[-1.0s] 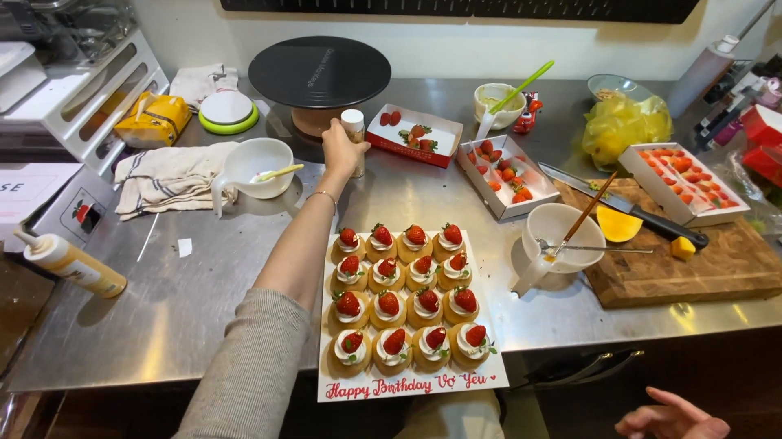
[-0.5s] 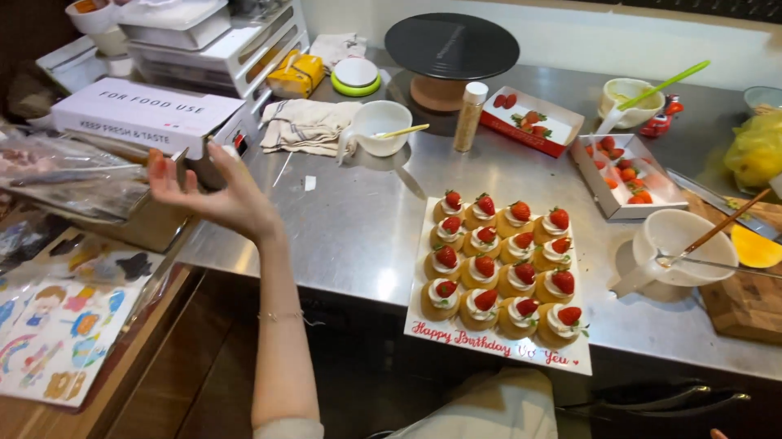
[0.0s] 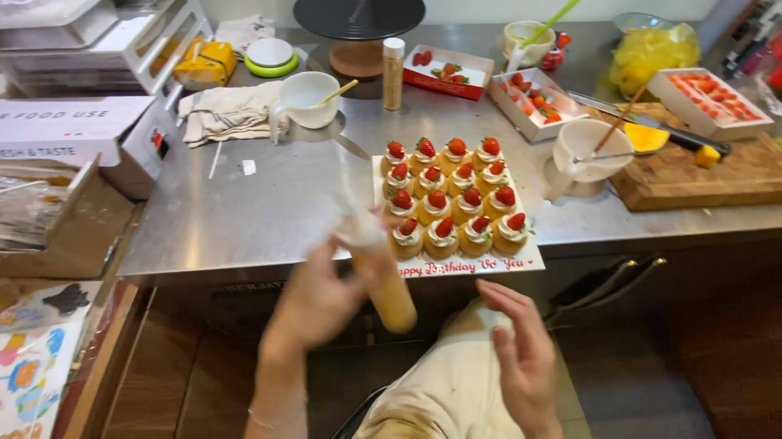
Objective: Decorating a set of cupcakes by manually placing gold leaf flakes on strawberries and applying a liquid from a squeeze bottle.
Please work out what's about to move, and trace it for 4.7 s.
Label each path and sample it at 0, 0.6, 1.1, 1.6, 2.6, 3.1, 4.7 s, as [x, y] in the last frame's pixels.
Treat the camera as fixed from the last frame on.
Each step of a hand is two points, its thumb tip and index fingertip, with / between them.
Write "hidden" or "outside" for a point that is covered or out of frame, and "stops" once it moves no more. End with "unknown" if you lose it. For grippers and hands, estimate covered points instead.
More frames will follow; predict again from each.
yellow squeeze bottle: [379, 274] [639, 392] [440, 320] [414, 333] [570, 339] [429, 298] hidden
left hand: [373, 243]/[373, 209] [447, 299]/[457, 274] [345, 289]/[351, 275] [327, 286]/[332, 275] [356, 258]/[356, 249] [338, 275]/[339, 266] [338, 222]/[319, 198]
right hand: [506, 323]/[487, 298] [614, 377]/[653, 390] [456, 315]/[441, 304] [433, 313]/[408, 311] [548, 336]/[594, 328] [456, 266]/[428, 266] [391, 362]/[380, 349]

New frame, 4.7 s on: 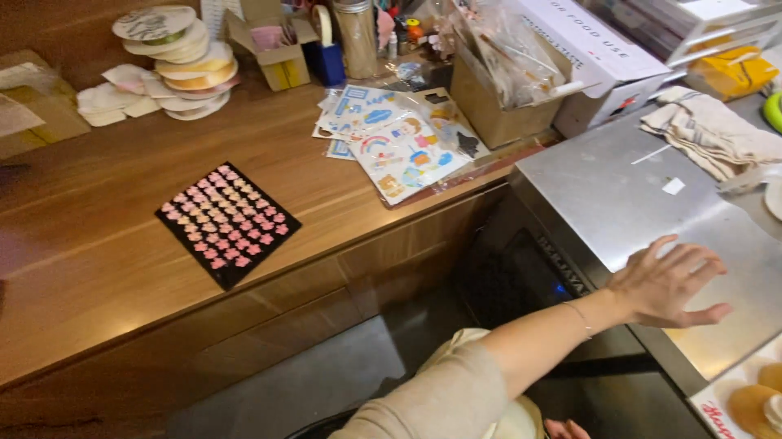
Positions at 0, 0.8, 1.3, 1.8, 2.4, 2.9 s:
black tray of pink sugar flowers: [227, 223] [216, 223] [248, 254] [29, 97] outside outside
left hand: [725, 316]/[725, 275] [247, 323]/[210, 312] unknown
right hand: [557, 428]/[559, 407] [306, 257]/[293, 231] [327, 259]/[318, 260] [200, 159]/[194, 166] [185, 4]/[188, 24] outside

